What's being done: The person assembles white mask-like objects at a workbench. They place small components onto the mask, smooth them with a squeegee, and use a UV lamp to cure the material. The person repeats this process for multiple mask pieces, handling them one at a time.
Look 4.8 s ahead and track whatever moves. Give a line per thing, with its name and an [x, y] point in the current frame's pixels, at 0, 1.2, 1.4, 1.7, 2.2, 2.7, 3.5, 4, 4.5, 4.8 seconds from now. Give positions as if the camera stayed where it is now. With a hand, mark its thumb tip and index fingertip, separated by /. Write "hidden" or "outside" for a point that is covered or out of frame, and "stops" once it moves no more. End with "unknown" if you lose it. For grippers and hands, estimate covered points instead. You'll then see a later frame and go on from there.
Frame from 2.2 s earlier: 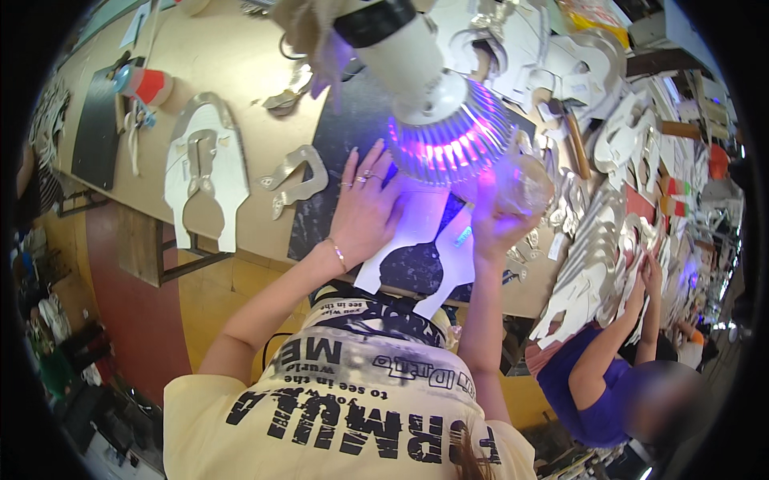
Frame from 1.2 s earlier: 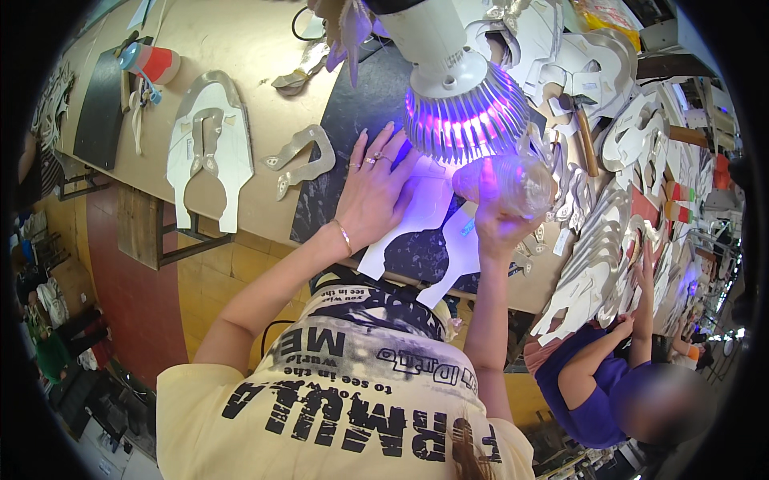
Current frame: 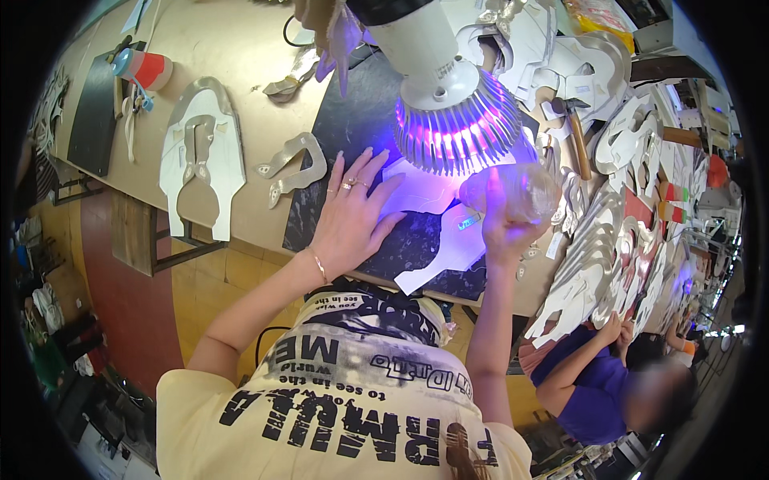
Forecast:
white mask-shaped cutout: [447, 202] [447, 202] [447, 202] [447, 202] [447, 202] [447, 202] [447, 202] [450, 202] [448, 207] [432, 310]
translucent glue bottle with orange cap: [514, 194] [528, 197] [517, 187] [503, 203] [507, 206] [488, 210] [498, 203] [551, 281] [552, 278] [563, 284]
right hand: [483, 176]/[523, 168] [522, 178]/[536, 176] [488, 167]/[527, 165] [473, 183]/[515, 177] [476, 189]/[518, 186] [475, 194]/[504, 188] [483, 194]/[514, 178] [572, 281]/[562, 250] [573, 279]/[562, 251] [583, 289]/[575, 257]

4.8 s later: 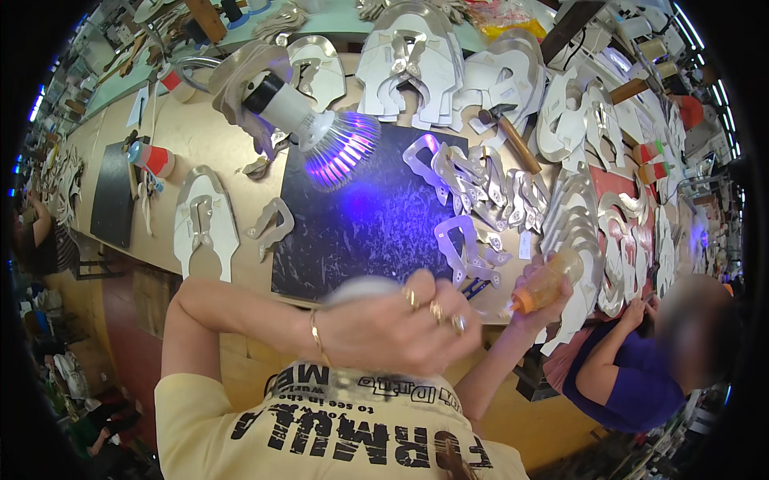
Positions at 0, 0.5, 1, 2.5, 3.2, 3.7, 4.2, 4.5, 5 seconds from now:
white mask-shaped cutout: [367, 306] [410, 248] [397, 252] stops
translucent glue bottle with orange cap: [546, 282] [580, 295] [481, 234] [421, 243] [479, 239] [451, 242] [437, 244] [424, 244] [434, 248]
left hand: [442, 311]/[448, 301] [371, 216]/[363, 209] [444, 400]/[480, 434] [547, 422]/[485, 446] [486, 413]/[481, 429] [334, 246]/[332, 229] [345, 254]/[341, 236] [346, 259]/[340, 234] [341, 264]/[340, 232]
right hand: [567, 279]/[550, 252] [601, 299]/[593, 272] [460, 222]/[493, 212] [398, 238]/[435, 222] [465, 223]/[495, 219] [426, 232]/[458, 223] [414, 234]/[448, 224] [397, 235]/[431, 221] [419, 245]/[453, 225]

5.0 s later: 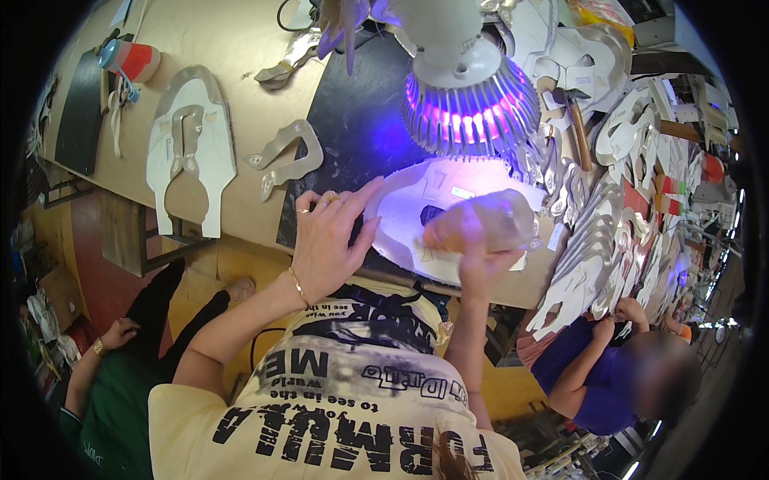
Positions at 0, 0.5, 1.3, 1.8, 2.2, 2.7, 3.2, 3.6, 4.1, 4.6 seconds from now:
white mask-shaped cutout: [440, 216] [418, 173] [422, 192] stops
translucent glue bottle with orange cap: [483, 223] [546, 285] [507, 190] [480, 209] [529, 250] [551, 271] [545, 267] [540, 268] [553, 269] [553, 265]
left hand: [371, 218]/[379, 179] [405, 105]/[426, 93] [341, 165]/[351, 142] [339, 170]/[346, 148] [359, 220]/[370, 206] [341, 191]/[348, 181] [336, 149]/[335, 128] [380, 154]/[382, 119] [355, 146]/[366, 130] [392, 146]/[404, 126]
right hand: [470, 216]/[508, 203] [547, 268]/[556, 266] [477, 177]/[517, 165] [441, 205]/[485, 183] [541, 237]/[554, 228] [569, 254]/[588, 257] [547, 257]/[571, 255] [549, 258]/[570, 253] [575, 262]/[580, 257] [498, 155]/[515, 147]

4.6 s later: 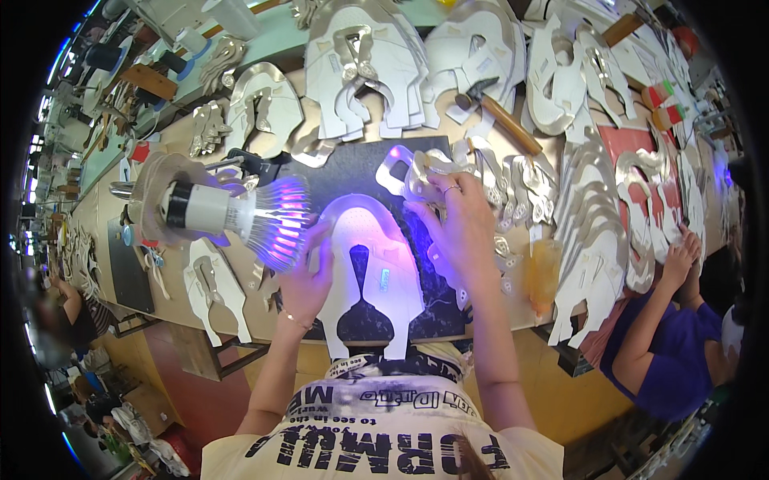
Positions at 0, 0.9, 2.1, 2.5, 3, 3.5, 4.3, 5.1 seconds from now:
U-shaped metallic trim piece: [427, 178] [415, 170] [346, 340] [363, 305] [355, 298] hidden hidden [373, 261]
left hand: [328, 244]/[327, 225] [412, 186]/[409, 182] [360, 325]/[361, 313] [356, 295]/[346, 279] [355, 263]/[350, 259] [354, 265]/[357, 264] [354, 260]/[355, 246] [358, 287]/[361, 265]
right hand: [418, 204]/[435, 186] [428, 168]/[434, 158] [368, 340]/[366, 315] [385, 285]/[387, 277] [382, 248]/[387, 243] [379, 242]/[384, 239] [370, 258]/[374, 241] [419, 270]/[414, 250]

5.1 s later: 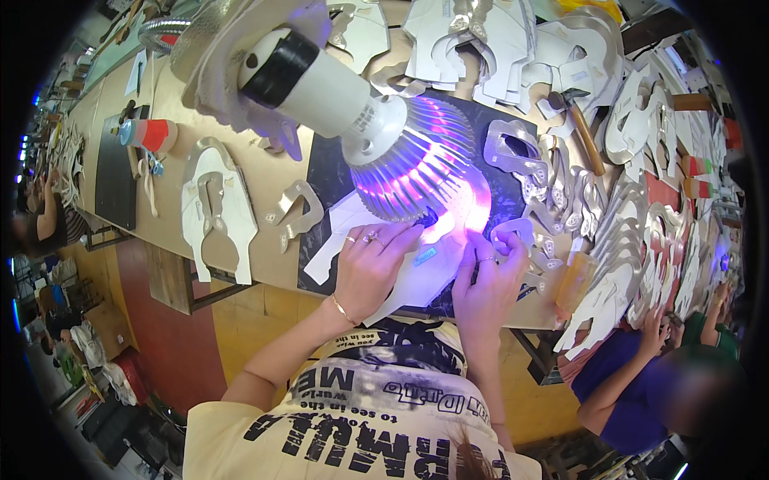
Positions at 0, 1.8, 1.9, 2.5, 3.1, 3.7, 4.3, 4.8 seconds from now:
white mask-shaped cutout: [411, 238] [384, 236] stops
U-shaped metallic trim piece: [435, 226] hidden hidden [407, 246] [410, 242] [413, 242] [411, 239] [413, 235]
left hand: [402, 249]/[416, 226] [401, 250]/[402, 243] [400, 251]/[401, 245] [386, 270]/[387, 249] [373, 265]/[387, 243] [368, 268]/[384, 244] [372, 282]/[383, 251] [373, 280]/[381, 249]
right hand: [473, 248]/[476, 226] [447, 243]/[431, 213] [447, 245]/[432, 215] [443, 246]/[421, 221] [444, 249]/[417, 218] [442, 258]/[411, 231] [440, 260]/[412, 231] [430, 268]/[404, 246]

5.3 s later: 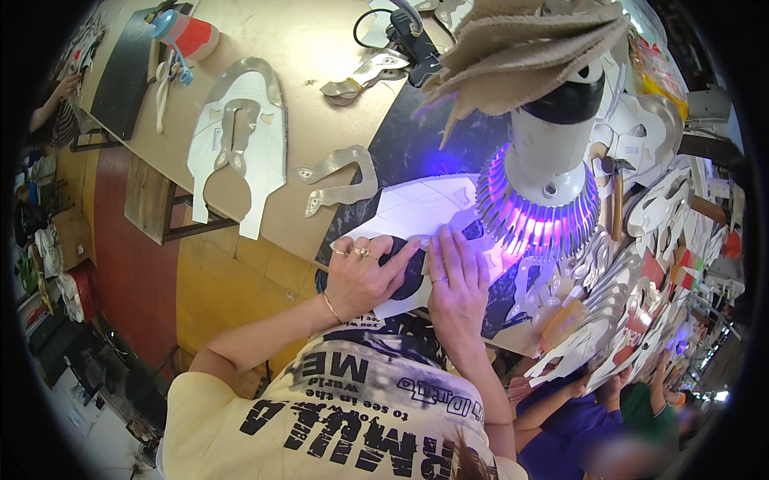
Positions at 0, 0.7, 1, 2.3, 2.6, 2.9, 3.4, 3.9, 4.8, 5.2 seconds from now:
white mask-shaped cutout: [433, 228] [433, 228] [455, 237] [469, 259] stops
U-shaped metallic trim piece: [447, 232] [436, 240] [442, 240] [462, 245] [460, 251] [459, 254] [462, 260] [472, 251] [474, 243] [470, 242]
left hand: [397, 268]/[416, 240] [401, 261]/[414, 237] [463, 197]/[465, 175] [439, 239]/[453, 208] [439, 258]/[449, 227] [438, 257]/[443, 233] [442, 259]/[450, 228] [431, 254]/[456, 220] [437, 253]/[463, 226] [424, 253]/[454, 229]
right hand: [441, 274]/[434, 240] [444, 259]/[446, 226] [456, 245]/[459, 217] [469, 249]/[478, 244] [474, 246]/[487, 241] [473, 244]/[485, 241] [470, 250]/[479, 243] [481, 243]/[486, 242] [477, 252]/[488, 249] [476, 255]/[486, 247]

